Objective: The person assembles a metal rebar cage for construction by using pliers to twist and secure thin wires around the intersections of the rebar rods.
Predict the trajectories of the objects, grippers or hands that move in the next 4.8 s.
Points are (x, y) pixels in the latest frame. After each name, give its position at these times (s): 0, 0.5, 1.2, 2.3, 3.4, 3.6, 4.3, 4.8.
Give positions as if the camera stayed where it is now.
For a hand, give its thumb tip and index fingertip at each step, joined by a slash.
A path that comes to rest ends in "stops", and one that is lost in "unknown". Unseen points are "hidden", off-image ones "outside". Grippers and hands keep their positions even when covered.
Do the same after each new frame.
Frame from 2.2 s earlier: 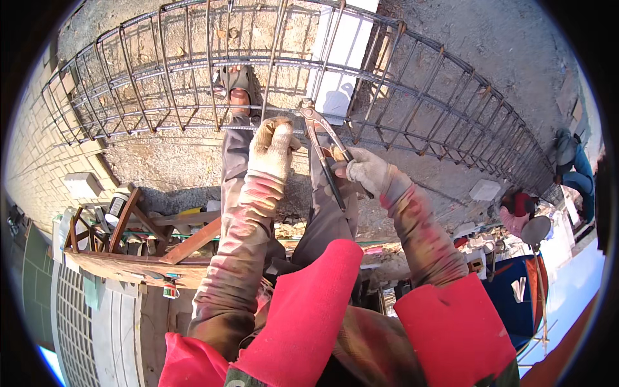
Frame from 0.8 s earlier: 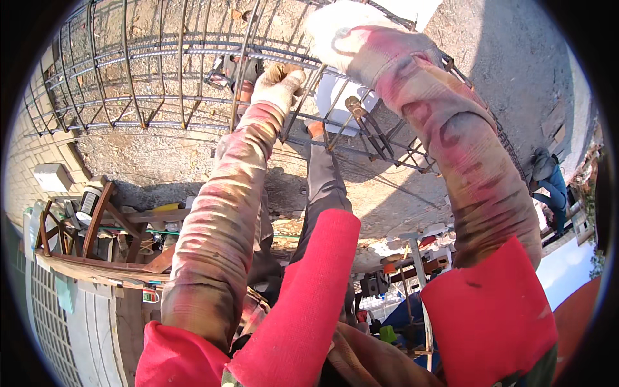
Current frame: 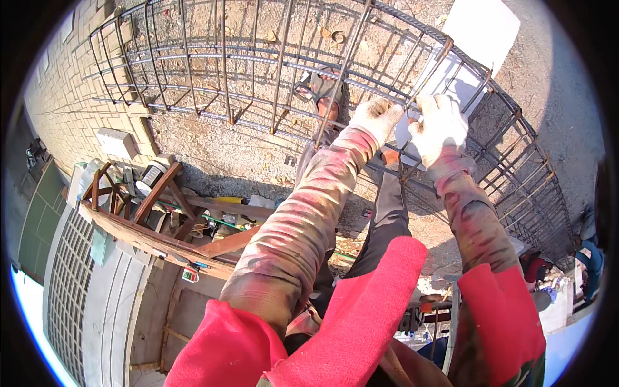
long-handled metal pliers: (432, 161) (432, 161) (432, 161) (419, 150) (397, 139) (400, 160) (407, 174) (407, 170)
left hand: (396, 109)/(393, 115) (388, 110)/(381, 110) (391, 112)/(381, 113) (374, 115)/(366, 117) (384, 125)/(382, 119) (394, 129)/(391, 143) (408, 112)/(414, 138) (403, 111)/(406, 134)
right hand: (416, 116)/(422, 101) (405, 110)/(405, 105) (409, 98)/(406, 99) (431, 181)/(438, 163) (385, 168)/(392, 169) (392, 161)/(389, 165) (400, 186)/(389, 191) (386, 182)/(383, 185)

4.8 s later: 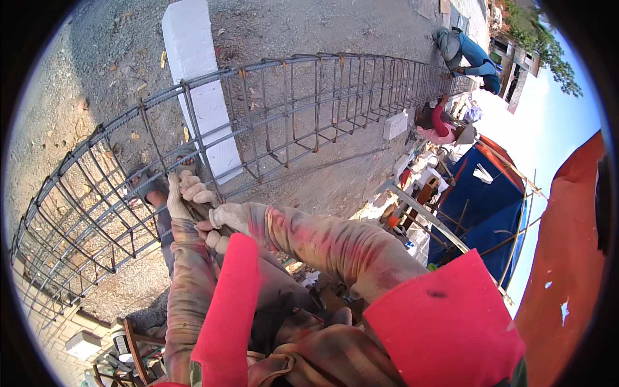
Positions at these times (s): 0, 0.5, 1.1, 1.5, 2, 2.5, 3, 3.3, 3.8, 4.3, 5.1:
long-handled metal pliers: (201, 206) (196, 209) (193, 220) (199, 210) (187, 208) (172, 142) (172, 144) stops
left hand: (169, 174)/(182, 186) (176, 162)/(191, 173) (170, 160)/(179, 178) (178, 204)/(188, 194) (180, 214)/(182, 213) (134, 220)/(134, 211) (136, 202)/(137, 195) (140, 197)/(142, 194) (135, 194)/(141, 197) (137, 194)/(141, 194) (127, 196)/(129, 201)
right hand: (198, 226)/(202, 228) (210, 223)/(208, 225) (188, 220)/(190, 226) (226, 228)/(221, 214) (208, 235)/(198, 219) (208, 144)/(191, 127) (119, 189)/(115, 186) (132, 189)/(132, 182) (152, 198)/(143, 189) (135, 182)/(139, 177) (139, 206)/(135, 196)

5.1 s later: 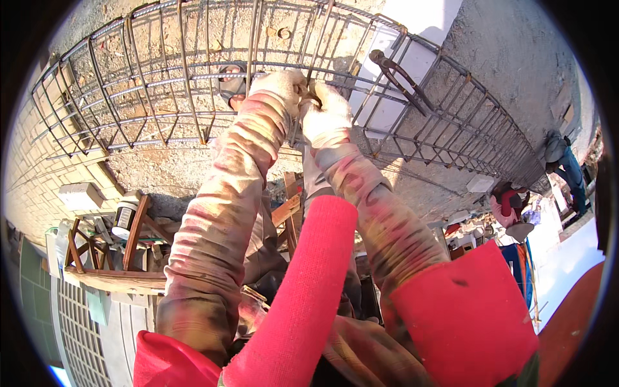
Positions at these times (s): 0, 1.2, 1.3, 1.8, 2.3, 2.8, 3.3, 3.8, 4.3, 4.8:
long-handled metal pliers: (399, 79) (341, 121) (339, 121) (346, 119) (327, 129) (331, 126) (344, 146) (336, 132) (340, 138) (350, 136)
left hand: (304, 79)/(300, 84) (298, 93)/(297, 97) (300, 92)/(302, 97) (312, 97)/(309, 102) (303, 100)/(318, 104) (338, 102)/(335, 106) (331, 83)/(339, 98) (327, 81)/(340, 101) (329, 81)/(348, 96) (330, 76)/(347, 100)
right hand: (311, 97)/(311, 85) (348, 147)/(345, 147) (346, 147)/(345, 143) (346, 137)/(349, 138) (328, 144)/(331, 153) (315, 164)/(322, 159) (339, 159)/(336, 164) (337, 161)/(335, 168) (339, 164)/(337, 169) (355, 161)/(355, 169)

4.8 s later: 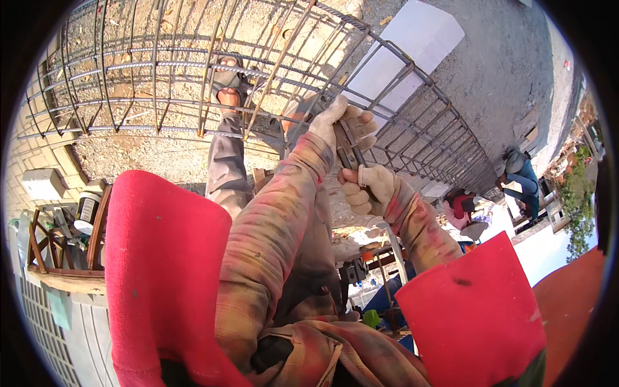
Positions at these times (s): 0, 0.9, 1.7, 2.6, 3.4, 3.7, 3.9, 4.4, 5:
long-handled metal pliers: (348, 147) (338, 147) (305, 161) (356, 88) stops
left hand: (337, 90)/(348, 114) (337, 94)/(339, 112) (296, 128)/(293, 130) (254, 78)/(250, 86) (255, 82)/(249, 86) (266, 75)/(263, 82) (264, 74)/(261, 82) (263, 70)/(266, 75) (265, 73)/(269, 70)
right hand: (351, 170)/(349, 175) (334, 169)/(331, 177) (301, 203)/(290, 196) (304, 100)/(302, 75) (276, 82)/(284, 72) (270, 89)/(277, 82) (269, 89)/(275, 83) (280, 78)/(271, 81) (272, 94)/(276, 79)

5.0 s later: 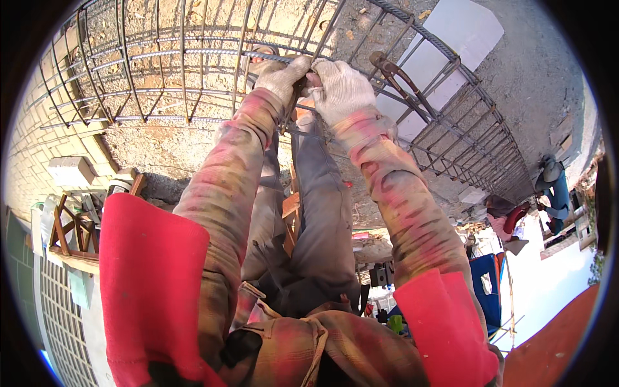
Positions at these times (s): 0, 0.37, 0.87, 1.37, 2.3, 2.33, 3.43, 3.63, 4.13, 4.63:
long-handled metal pliers: (401, 83) (388, 71) (400, 87) (372, 112) (369, 83) (368, 83) (348, 142) (342, 135) (348, 135) (346, 146)
left hand: (306, 63)/(310, 60) (303, 63)/(307, 64) (310, 60)/(314, 69) (309, 57)/(314, 70) (318, 56)/(314, 72) (317, 56)/(313, 72) (336, 81)/(340, 101) (333, 72)/(346, 93) (342, 69)/(346, 95) (345, 79)/(350, 100)
right hand: (314, 85)/(318, 69) (359, 88)/(381, 74) (406, 124)/(405, 111) (381, 148)/(371, 136) (393, 124)/(389, 81) (393, 123)/(388, 80) (334, 153)/(336, 155) (343, 159)/(336, 170) (348, 156)/(343, 169) (348, 155)/(338, 172)

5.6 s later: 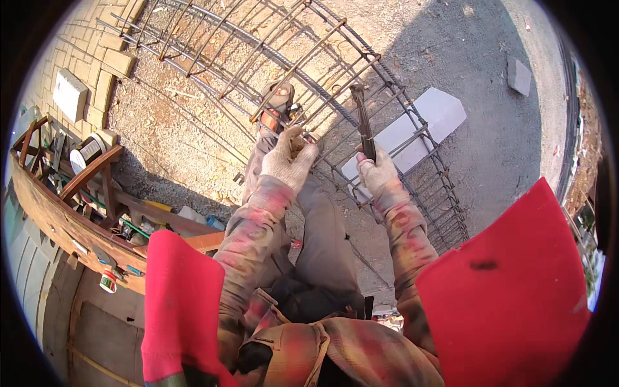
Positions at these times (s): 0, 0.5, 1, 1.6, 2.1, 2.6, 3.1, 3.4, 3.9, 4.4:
long-handled metal pliers: (365, 126) (364, 92) (359, 103) stops
long thin tie wire: hidden (144, 162) (144, 162) (212, 150) (207, 166) hidden hidden hidden hidden hidden
left hand: (305, 150)/(293, 134) (139, 243)/(120, 250) (146, 244)/(127, 260) (149, 250)/(128, 259) (152, 242)/(129, 255) (211, 310)/(213, 270) (115, 286)/(110, 274) (52, 242)/(51, 230) unknown
right hand: (352, 159)/(352, 152) (368, 120)/(382, 106) (257, 163)/(253, 156) (243, 169)/(243, 165) (175, 187)/(172, 183) outside (504, 351)/(518, 344) (396, 372)/(400, 368) (342, 371)/(343, 366) (367, 352)/(364, 343)

